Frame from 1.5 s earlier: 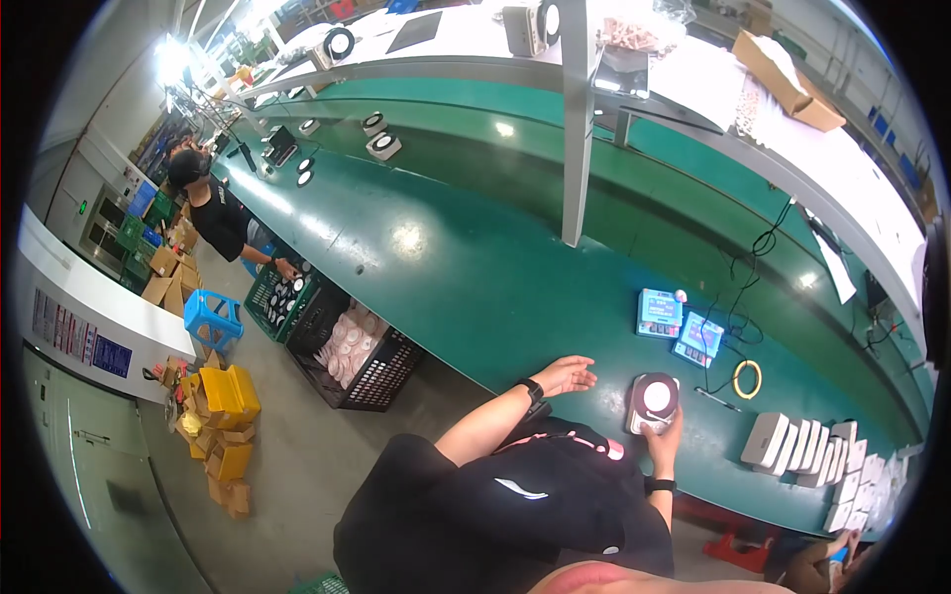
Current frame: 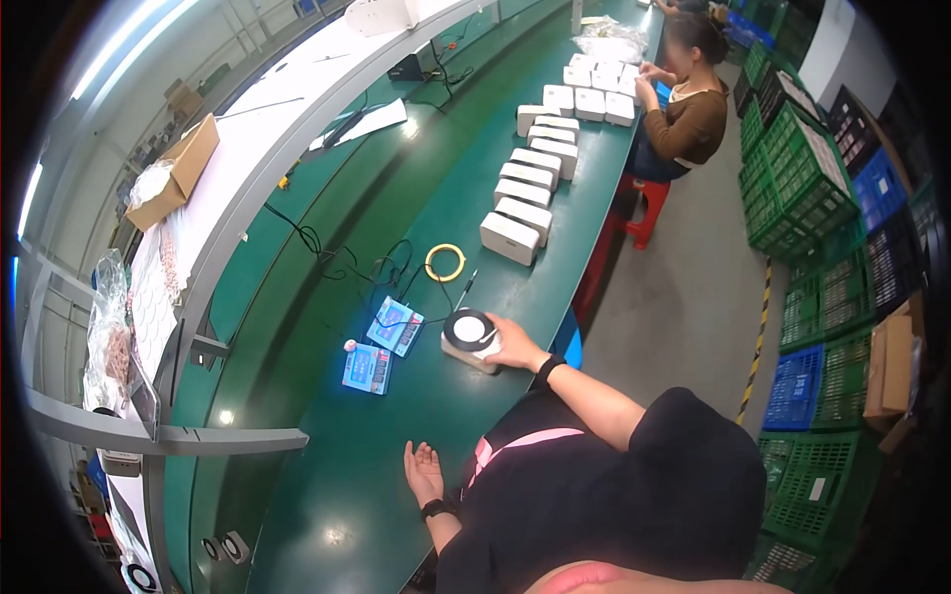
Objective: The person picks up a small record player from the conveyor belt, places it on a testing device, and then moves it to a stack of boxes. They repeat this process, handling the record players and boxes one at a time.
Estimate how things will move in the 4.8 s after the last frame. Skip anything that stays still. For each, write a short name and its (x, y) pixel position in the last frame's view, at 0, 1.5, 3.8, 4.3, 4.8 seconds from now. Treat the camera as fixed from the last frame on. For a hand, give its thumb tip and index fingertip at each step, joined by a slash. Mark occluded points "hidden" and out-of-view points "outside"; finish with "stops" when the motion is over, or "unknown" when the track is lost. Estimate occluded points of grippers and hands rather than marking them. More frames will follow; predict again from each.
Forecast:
small white record player with black disc: (471, 340) (491, 253) stops
right hand: (484, 362)/(485, 316) (502, 269)/(515, 244) unknown

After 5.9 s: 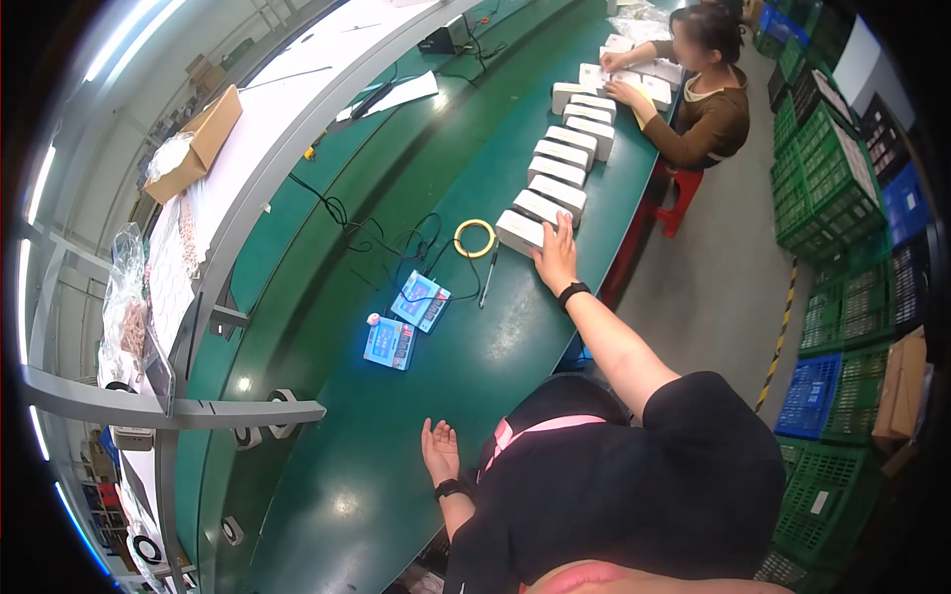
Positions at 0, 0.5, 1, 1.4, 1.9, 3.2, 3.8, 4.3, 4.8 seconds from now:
small white record player with black disc: (282, 411) (282, 411) (282, 411) (282, 411) (303, 350) (394, 416) stops
small white record player with black disc: (247, 437) (247, 437) (247, 437) (247, 437) (247, 437) (263, 365) (304, 387) (338, 413) (337, 411)
left hand: (425, 432)/(427, 418) (432, 430)/(431, 417) (434, 425)/(436, 416) (337, 393)/(312, 375) (318, 376)/(305, 342) (278, 371)/(271, 358) (352, 402)/(317, 375) (390, 434)/(350, 441) (388, 438)/(348, 439)
right hand: (536, 249)/(546, 224) (545, 243)/(555, 218) (515, 292)/(544, 270) (495, 300)/(506, 284) (500, 303)/(511, 287) (493, 309)/(502, 291) (498, 298)/(509, 282) (499, 298)/(508, 281) unknown

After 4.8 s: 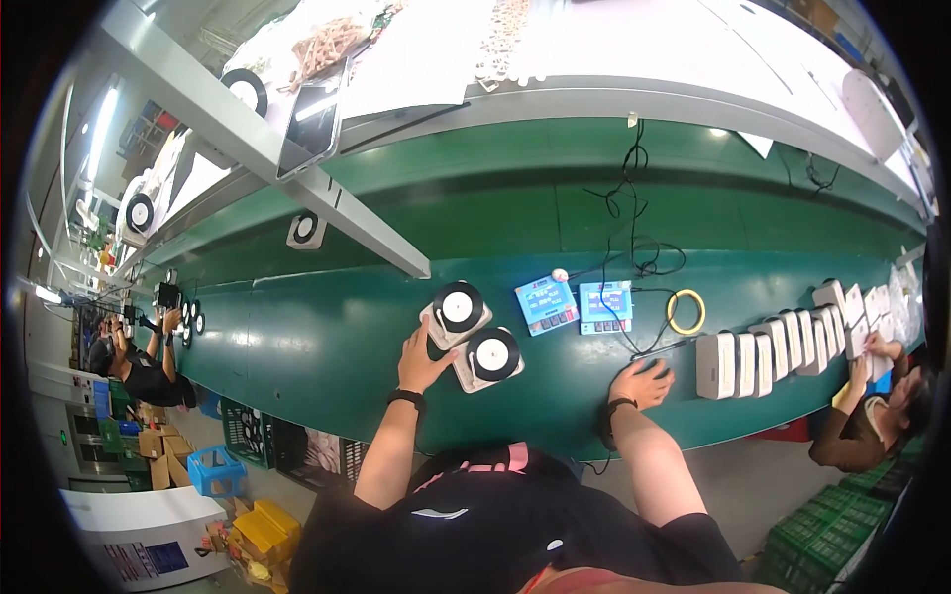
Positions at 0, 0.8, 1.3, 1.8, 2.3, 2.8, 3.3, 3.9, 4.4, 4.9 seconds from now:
small white record player with black disc: (456, 313) (456, 314) (469, 357) stops
left hand: (455, 353)/(423, 316) (458, 354)/(426, 315) (458, 353)/(427, 314) (459, 357)/(427, 326) (450, 350)/(429, 334) (445, 353)/(421, 337) (468, 333)/(435, 309) (489, 345)/(452, 315) (500, 372)/(455, 338) (467, 416)/(416, 369)

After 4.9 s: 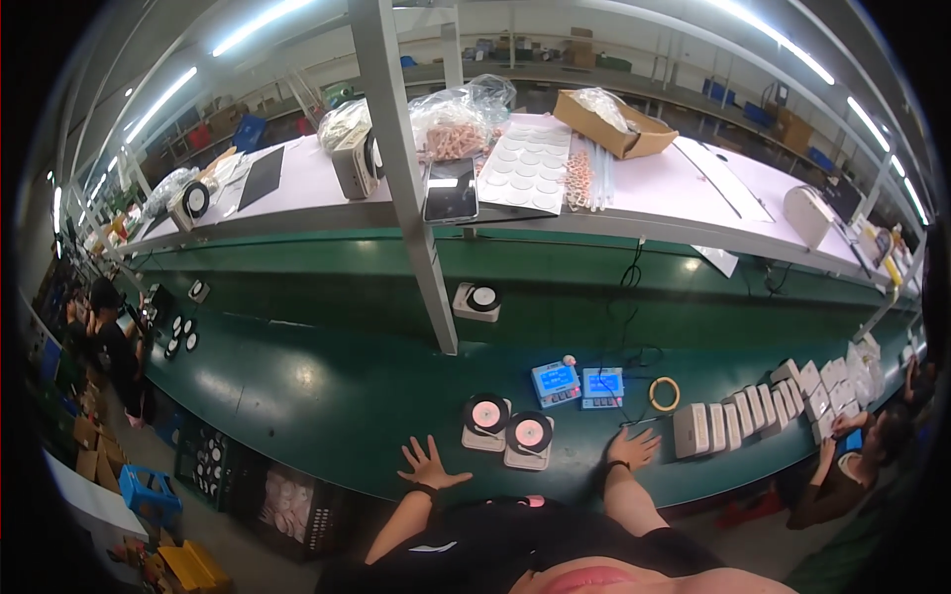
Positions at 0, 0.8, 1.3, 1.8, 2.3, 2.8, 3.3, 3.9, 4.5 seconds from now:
small white record player with black disc: (478, 301) (478, 301) (478, 301) (521, 312) (482, 356) (442, 415) stops
left hand: (470, 482)/(425, 436) (460, 493)/(422, 437) (446, 421)/(436, 391) (521, 322)/(536, 283) (484, 373)/(485, 324) (424, 438)/(417, 431) (424, 427)/(421, 426) stops
right hand: (626, 431)/(654, 430) (600, 463)/(642, 431) (593, 462)/(647, 431) (588, 466)/(642, 437) (592, 465)/(646, 434) (602, 461)/(649, 424) unknown

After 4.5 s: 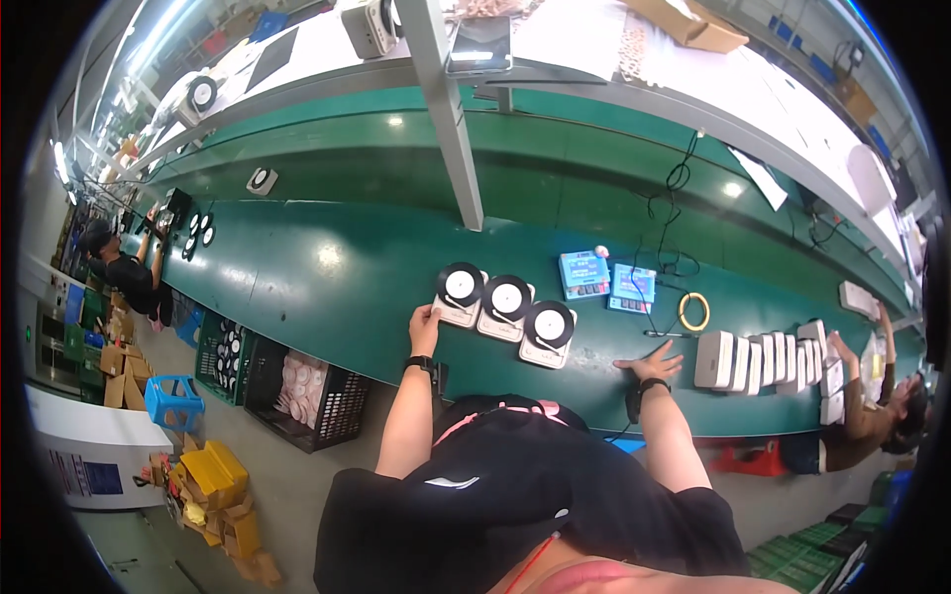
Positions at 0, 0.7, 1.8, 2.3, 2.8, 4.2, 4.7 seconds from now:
small white record player with black disc: (547, 333) (547, 333) (547, 333) (547, 333) (547, 333) (595, 356) (596, 355)
small white record player with black disc: (459, 294) (459, 294) (459, 294) (459, 294) (461, 292) (502, 331) (504, 331)
left hand: (437, 309)/(434, 307) (436, 309)/(433, 307) (438, 308)/(435, 307) (436, 309)/(433, 309) (471, 289)/(448, 275) (470, 312)/(472, 310) (471, 314)/(473, 311)
right hand: (618, 364)/(675, 342) (618, 364)/(673, 339) (618, 363)/(675, 341) (616, 360)/(674, 339) (620, 361)/(674, 342) (594, 378)/(614, 354) (593, 376)/(616, 353)

